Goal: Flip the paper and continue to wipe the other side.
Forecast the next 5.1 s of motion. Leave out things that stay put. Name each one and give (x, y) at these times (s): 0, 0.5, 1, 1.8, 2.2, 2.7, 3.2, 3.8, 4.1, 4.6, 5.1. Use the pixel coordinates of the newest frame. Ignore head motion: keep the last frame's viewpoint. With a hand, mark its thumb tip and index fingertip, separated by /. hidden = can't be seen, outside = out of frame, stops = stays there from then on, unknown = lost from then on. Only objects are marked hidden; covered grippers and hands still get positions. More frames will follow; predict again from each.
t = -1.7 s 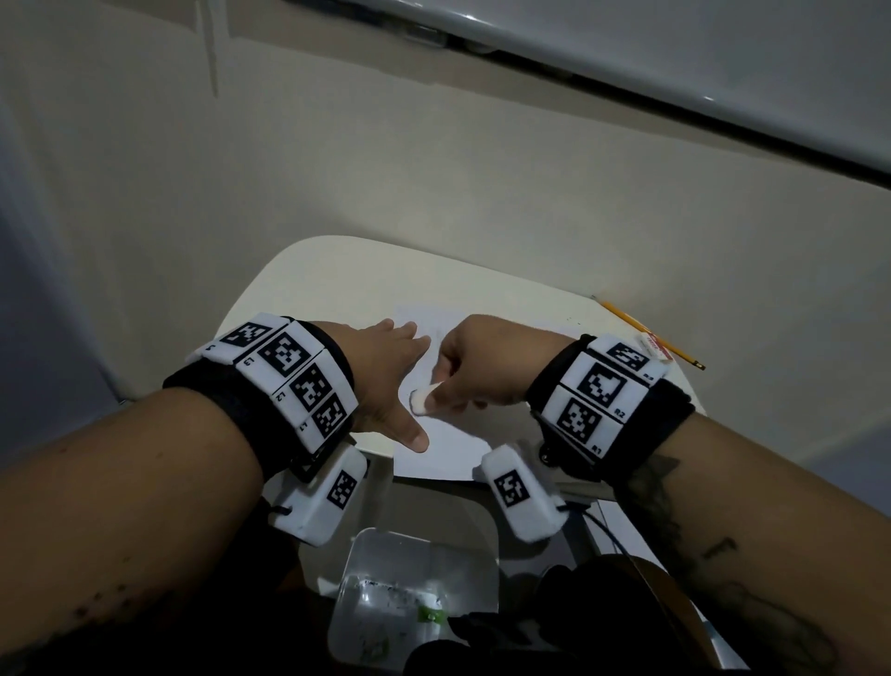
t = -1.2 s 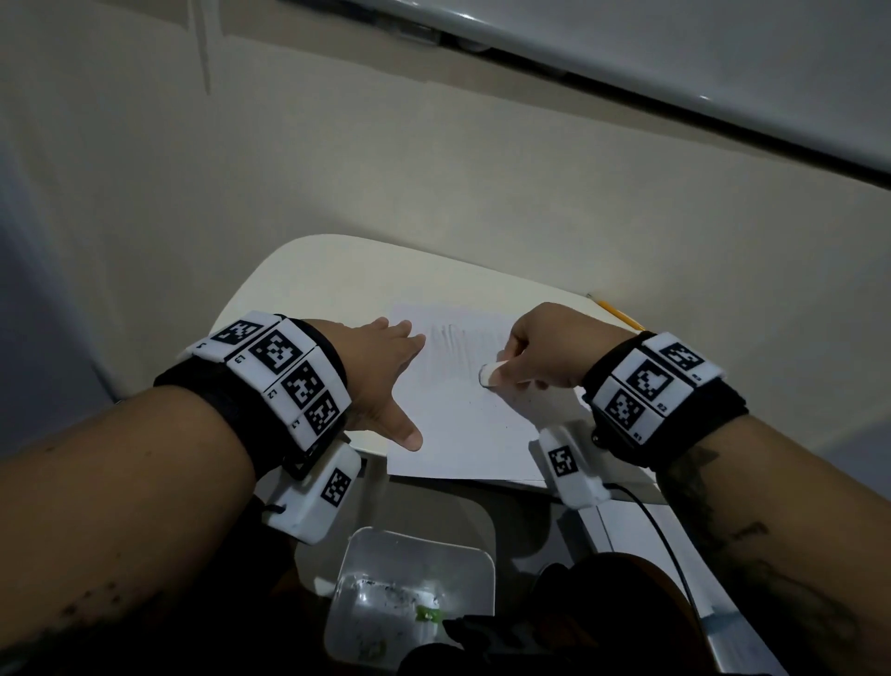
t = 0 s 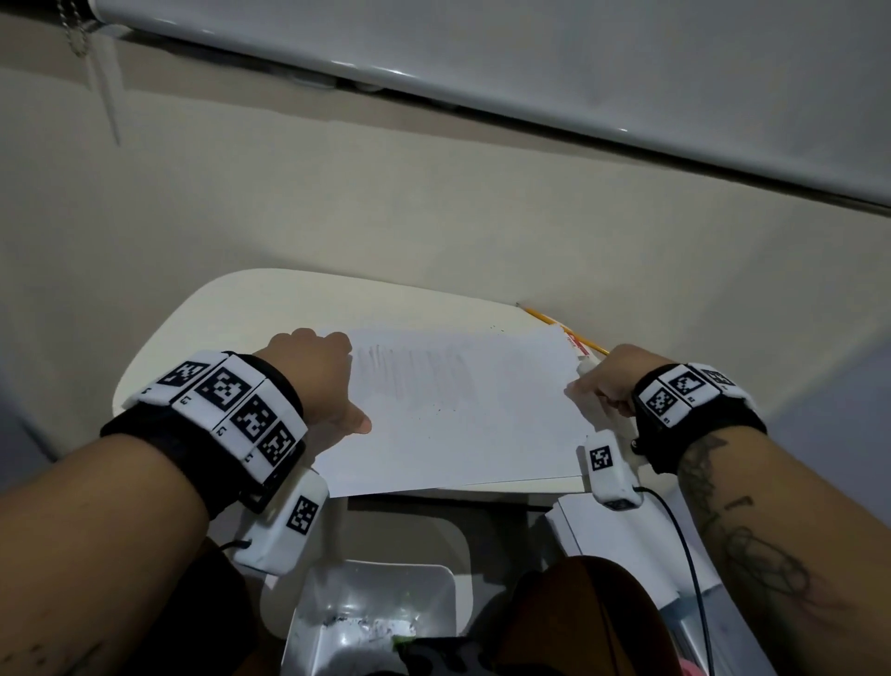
white sheet of paper: (462, 410) (484, 327) (498, 282) (501, 256) (497, 266) (500, 264) (520, 312) (480, 424) (468, 419) (407, 416) (407, 416)
small white eraser: hidden (629, 316) (659, 301) (645, 313) (626, 321) (642, 315) (707, 313) (642, 385) (620, 320) (414, 328) (357, 350)
left hand: (371, 427)/(342, 354) (352, 345)/(294, 276) (345, 286)/(339, 279) (346, 264)/(349, 289) (350, 280)/(352, 306) (354, 278)/(354, 305) (353, 306)/(335, 233) (349, 427)/(358, 380) (368, 432)/(357, 370) (368, 448)/(344, 346) (359, 441)/(342, 341)
right hand: (568, 391)/(600, 396) (596, 315)/(602, 332) (625, 290)/(627, 302) (613, 309)/(615, 317) (603, 318)/(607, 327) (613, 313)/(615, 319) (663, 313)/(666, 332) (620, 401)/(626, 416) (588, 329)/(600, 328) (406, 331)/(402, 324) (345, 349)/(361, 349)

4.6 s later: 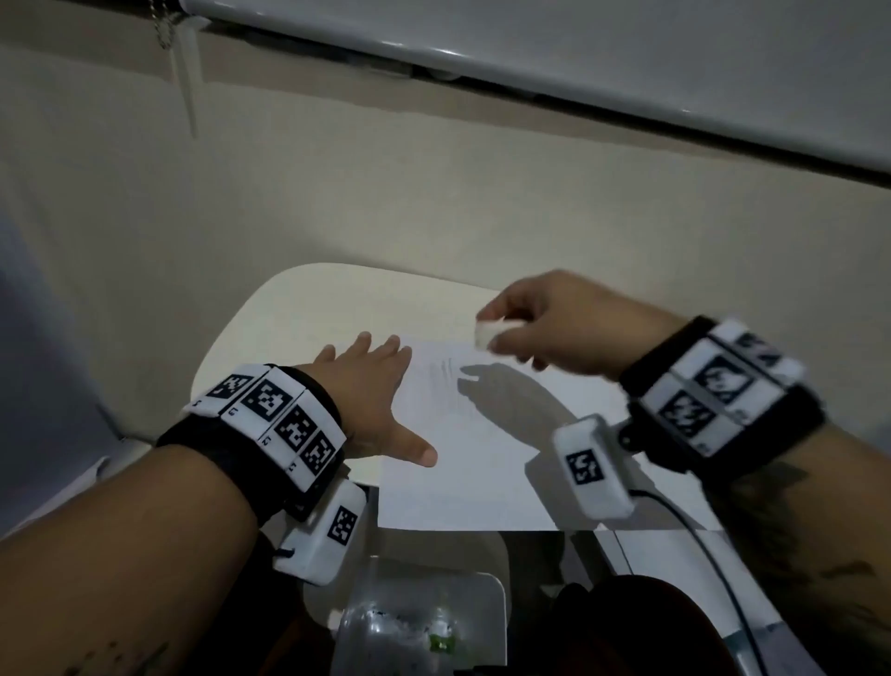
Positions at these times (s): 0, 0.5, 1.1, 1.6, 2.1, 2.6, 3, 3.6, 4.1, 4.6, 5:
small white eraser: (491, 334) (423, 352) (419, 359) (421, 349) (419, 357) (419, 394) (419, 375) (416, 394) (424, 353) (421, 351) (427, 383)
right hand: (484, 337)/(478, 329) (412, 351)/(426, 351) (406, 362)/(423, 359) (408, 349)/(425, 348) (406, 357)/(421, 355) (409, 398)/(420, 394) (409, 376)/(425, 373) (406, 399)/(422, 394) (413, 352)/(429, 352) (411, 351)/(424, 346) (413, 389)/(430, 381)

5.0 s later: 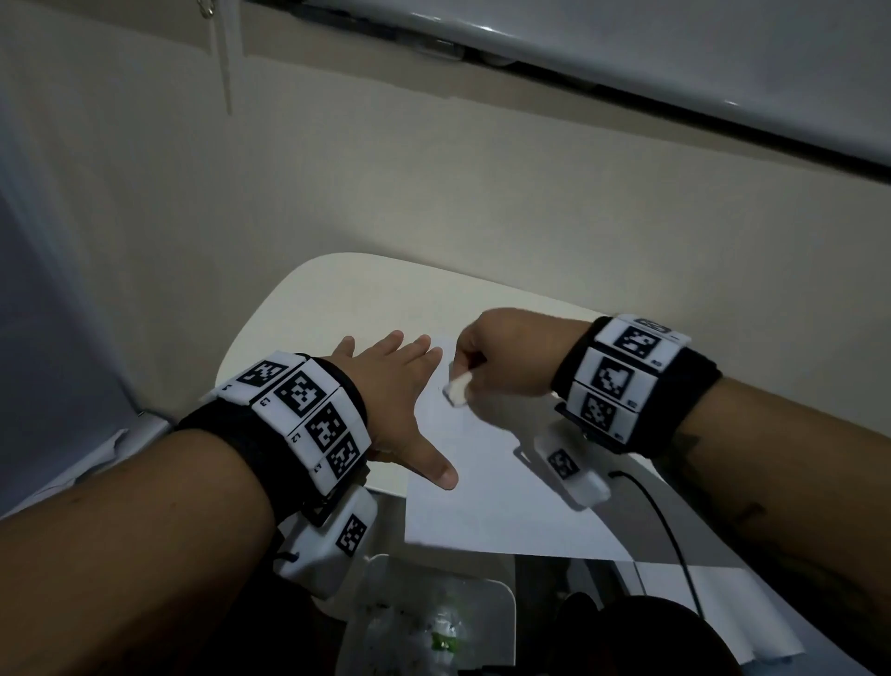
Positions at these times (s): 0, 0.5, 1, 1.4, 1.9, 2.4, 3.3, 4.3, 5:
small white eraser: (458, 389) (462, 408) (473, 425) (472, 372) (473, 343) (471, 347) (467, 364) (459, 358) (476, 354)
left hand: (457, 479)/(437, 345) (455, 480)/(436, 346) (457, 479)/(437, 347) (453, 480)/(438, 346) (478, 466)/(451, 348) (480, 466)/(452, 348) (478, 465)/(454, 328) (480, 468)/(452, 321) (485, 447)/(454, 343)
right hand: (444, 395)/(461, 386) (452, 415)/(465, 407) (464, 435)/(473, 425) (460, 371)/(478, 370) (466, 344)/(476, 340) (461, 349)/(477, 347) (456, 372)/(472, 364) (453, 365)/(464, 356) (466, 357)/(483, 357)

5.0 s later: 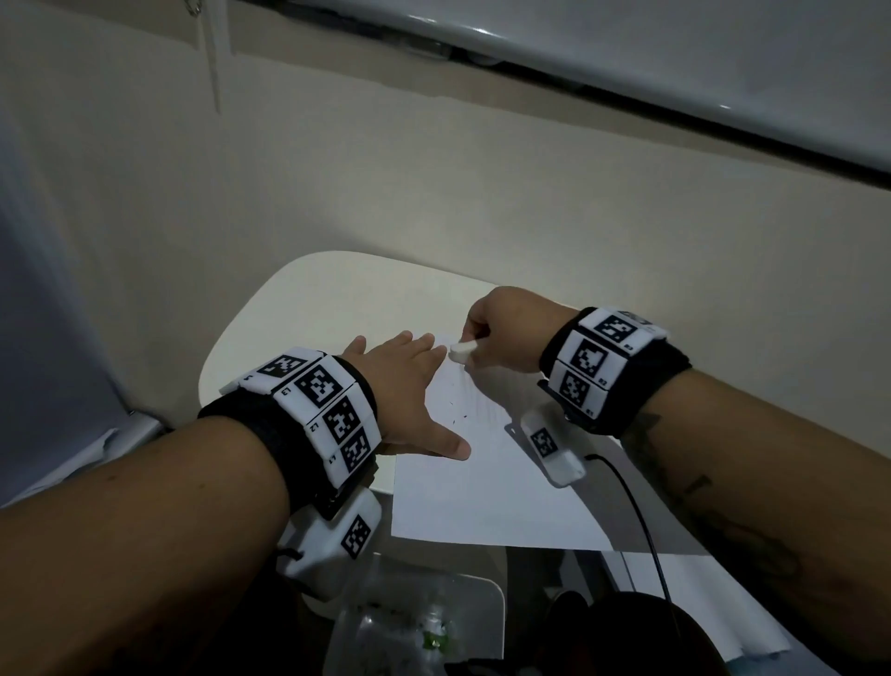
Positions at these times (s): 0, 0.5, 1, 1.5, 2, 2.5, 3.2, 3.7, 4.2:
small white eraser: (462, 351) (464, 347) (467, 349) (467, 363) (467, 371) (466, 411) (453, 380) (469, 372) (476, 369)
right hand: (452, 355)/(470, 354) (451, 349)/(467, 350) (453, 354)/(470, 352) (453, 370)/(470, 366) (454, 379)/(471, 374) (456, 419)/(466, 415) (442, 385)/(461, 380) (454, 378)/(471, 372) (461, 370)/(479, 367)

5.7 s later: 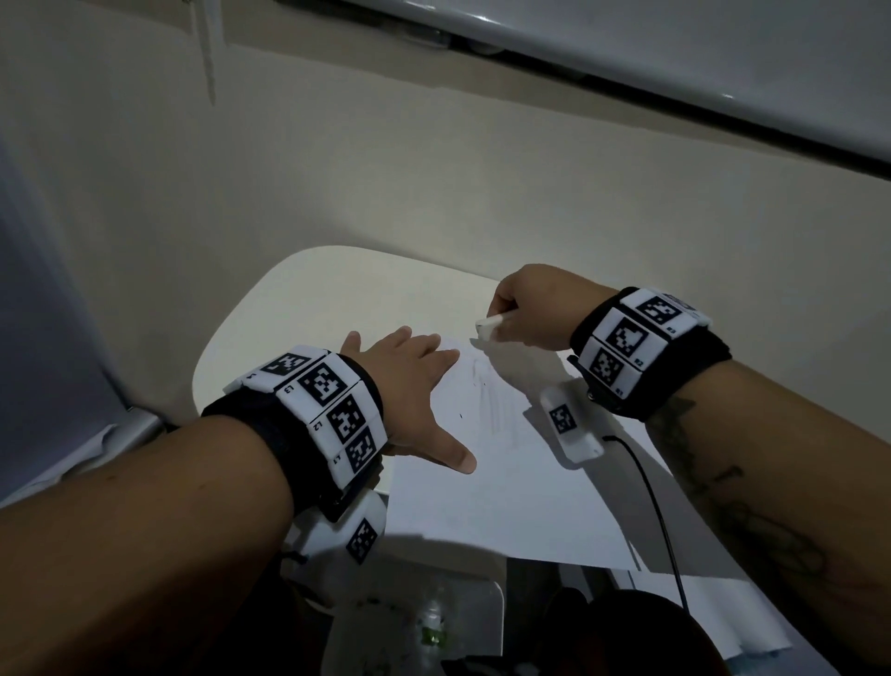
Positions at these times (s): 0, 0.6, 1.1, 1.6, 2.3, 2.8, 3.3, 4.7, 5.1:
small white eraser: (489, 326) (481, 347) (477, 357) (476, 349) (480, 344) (487, 369) (478, 346) (485, 361) (486, 357)
right hand: (484, 324)/(497, 328) (471, 348)/(488, 346) (473, 358)/(488, 355) (467, 354)/(482, 349) (474, 341)/(496, 345) (474, 372)/(493, 364) (468, 353)/(487, 352) (470, 364)/(490, 365) (469, 363)/(492, 363)

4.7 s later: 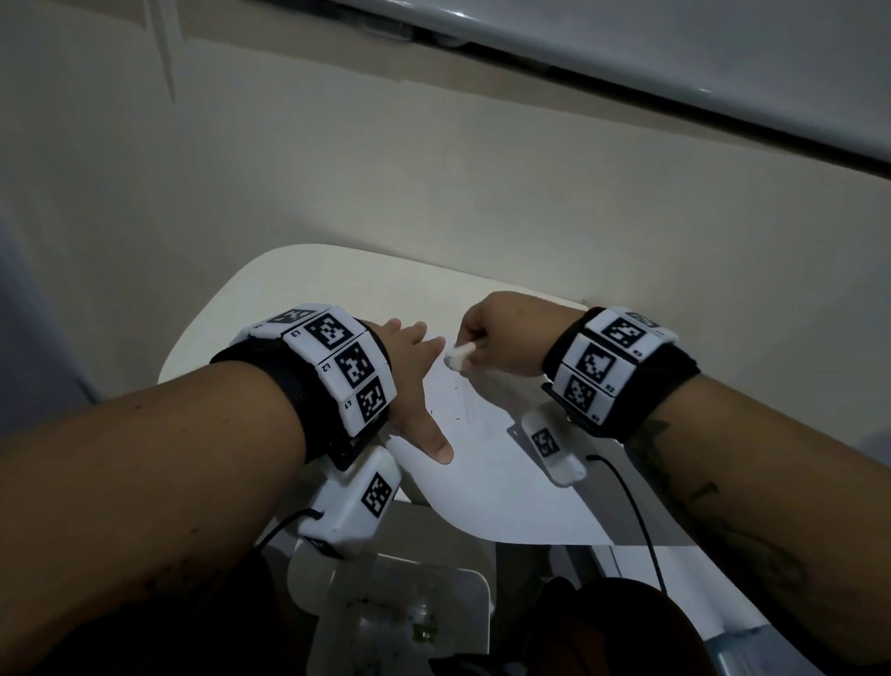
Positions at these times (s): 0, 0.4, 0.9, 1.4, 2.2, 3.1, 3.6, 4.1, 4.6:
small white eraser: (459, 355) (460, 351) (460, 331) (456, 352) (463, 360) (469, 378) (467, 399) (494, 371) (448, 413)
left hand: (444, 455)/(440, 336) (446, 458)/(439, 337) (444, 461)/(444, 341) (444, 453)/(442, 335) (453, 465)/(435, 349) (444, 454)/(438, 336) (445, 457)/(436, 336) (412, 476)/(396, 372) (425, 487)/(404, 363)
right hand: (443, 359)/(464, 359) (442, 358)/(466, 358) (450, 335)/(464, 335) (449, 364)/(459, 357) (452, 369)/(466, 365) (460, 391)/(472, 385) (457, 405)/(471, 403) (482, 374)/(488, 380) (443, 408)/(456, 411)

